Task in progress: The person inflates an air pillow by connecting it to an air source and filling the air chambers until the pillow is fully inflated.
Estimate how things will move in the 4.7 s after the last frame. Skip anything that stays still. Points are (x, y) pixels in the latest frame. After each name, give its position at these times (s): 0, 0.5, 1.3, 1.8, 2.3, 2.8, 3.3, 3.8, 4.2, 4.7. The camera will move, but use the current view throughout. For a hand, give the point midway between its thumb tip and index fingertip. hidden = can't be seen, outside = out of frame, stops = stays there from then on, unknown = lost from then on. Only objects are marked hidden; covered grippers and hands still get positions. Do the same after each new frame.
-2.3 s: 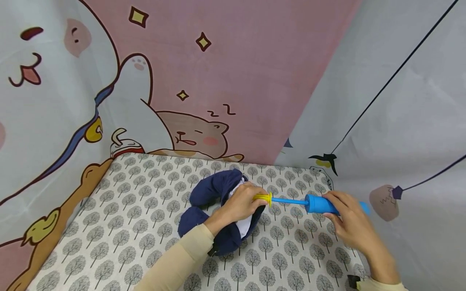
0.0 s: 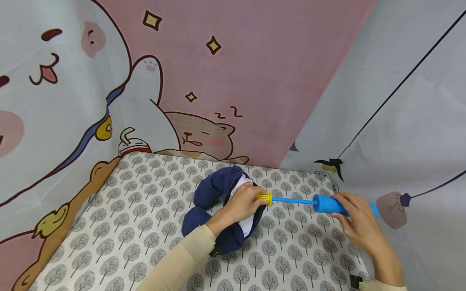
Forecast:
blue hand pump with yellow nozzle: (322, 204) (308, 204) (293, 204) (309, 205) (324, 206) (311, 207) (298, 204) (295, 204) (306, 206) (325, 205)
right hand: (335, 203) (318, 205) (295, 204) (320, 207) (339, 209) (320, 208) (301, 204) (296, 204) (316, 208) (338, 207)

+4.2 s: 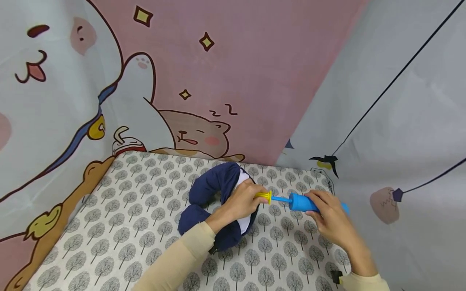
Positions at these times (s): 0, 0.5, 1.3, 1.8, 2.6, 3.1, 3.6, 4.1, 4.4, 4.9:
blue hand pump with yellow nozzle: (301, 203) (320, 201) (297, 198) (291, 197) (309, 203) (315, 203) (302, 201) (293, 200) (293, 201) (308, 203)
right hand: (311, 204) (333, 204) (301, 197) (292, 197) (321, 205) (327, 204) (308, 202) (294, 200) (294, 202) (319, 204)

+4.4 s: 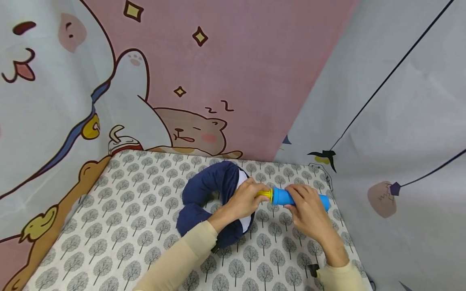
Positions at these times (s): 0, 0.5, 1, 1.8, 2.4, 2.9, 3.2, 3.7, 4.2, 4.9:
blue hand pump with yellow nozzle: (291, 198) (306, 200) (320, 198) (296, 196) (294, 200) (313, 201) (319, 201) (304, 198) (294, 196) (300, 196)
right hand: (292, 198) (317, 200) (333, 198) (301, 196) (297, 200) (326, 203) (334, 202) (312, 198) (295, 196) (307, 196)

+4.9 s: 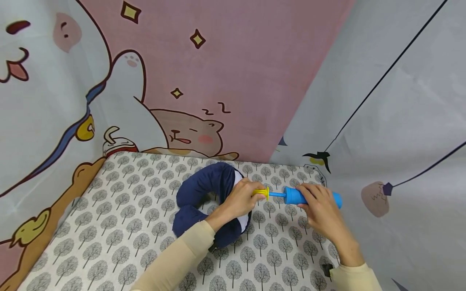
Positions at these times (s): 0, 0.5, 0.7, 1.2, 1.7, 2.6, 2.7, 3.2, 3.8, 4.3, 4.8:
navy inflatable neck pillow: (223, 194) (222, 193) (223, 194) (220, 192) (221, 193) (222, 194) (223, 195) (224, 195) (223, 197) (217, 206) (218, 207)
blue hand pump with yellow nozzle: (296, 196) (316, 197) (312, 196) (297, 195) (291, 195) (287, 196) (289, 198) (289, 202) (288, 205) stops
left hand: (271, 194) (270, 193) (272, 193) (268, 193) (270, 193) (273, 195) (274, 196) (276, 199) (275, 199) (263, 195) (251, 192)
right hand: (303, 196) (329, 199) (323, 197) (302, 195) (292, 195) (284, 196) (282, 197) (276, 200) stops

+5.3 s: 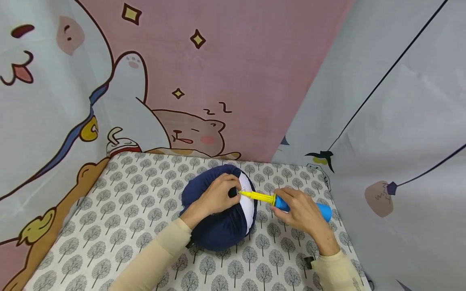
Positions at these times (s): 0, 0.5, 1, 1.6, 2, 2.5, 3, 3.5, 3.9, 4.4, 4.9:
blue hand pump with yellow nozzle: (288, 204) (288, 205) (289, 202) (288, 202) (287, 206) (297, 201) (302, 203) stops
right hand: (279, 201) (280, 203) (280, 201) (280, 199) (279, 204) (291, 196) (297, 198) (298, 199) (299, 198) (296, 195) (273, 192)

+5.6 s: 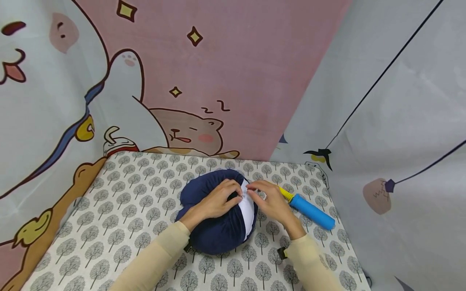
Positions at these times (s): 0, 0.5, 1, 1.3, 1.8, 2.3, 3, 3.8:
left hand: (247, 198) (247, 198) (247, 199) (246, 198) (248, 198) (251, 200) (237, 213) (231, 234)
right hand: (252, 191) (250, 193) (249, 197) (249, 199) (250, 201) (254, 202) (258, 205) (251, 210)

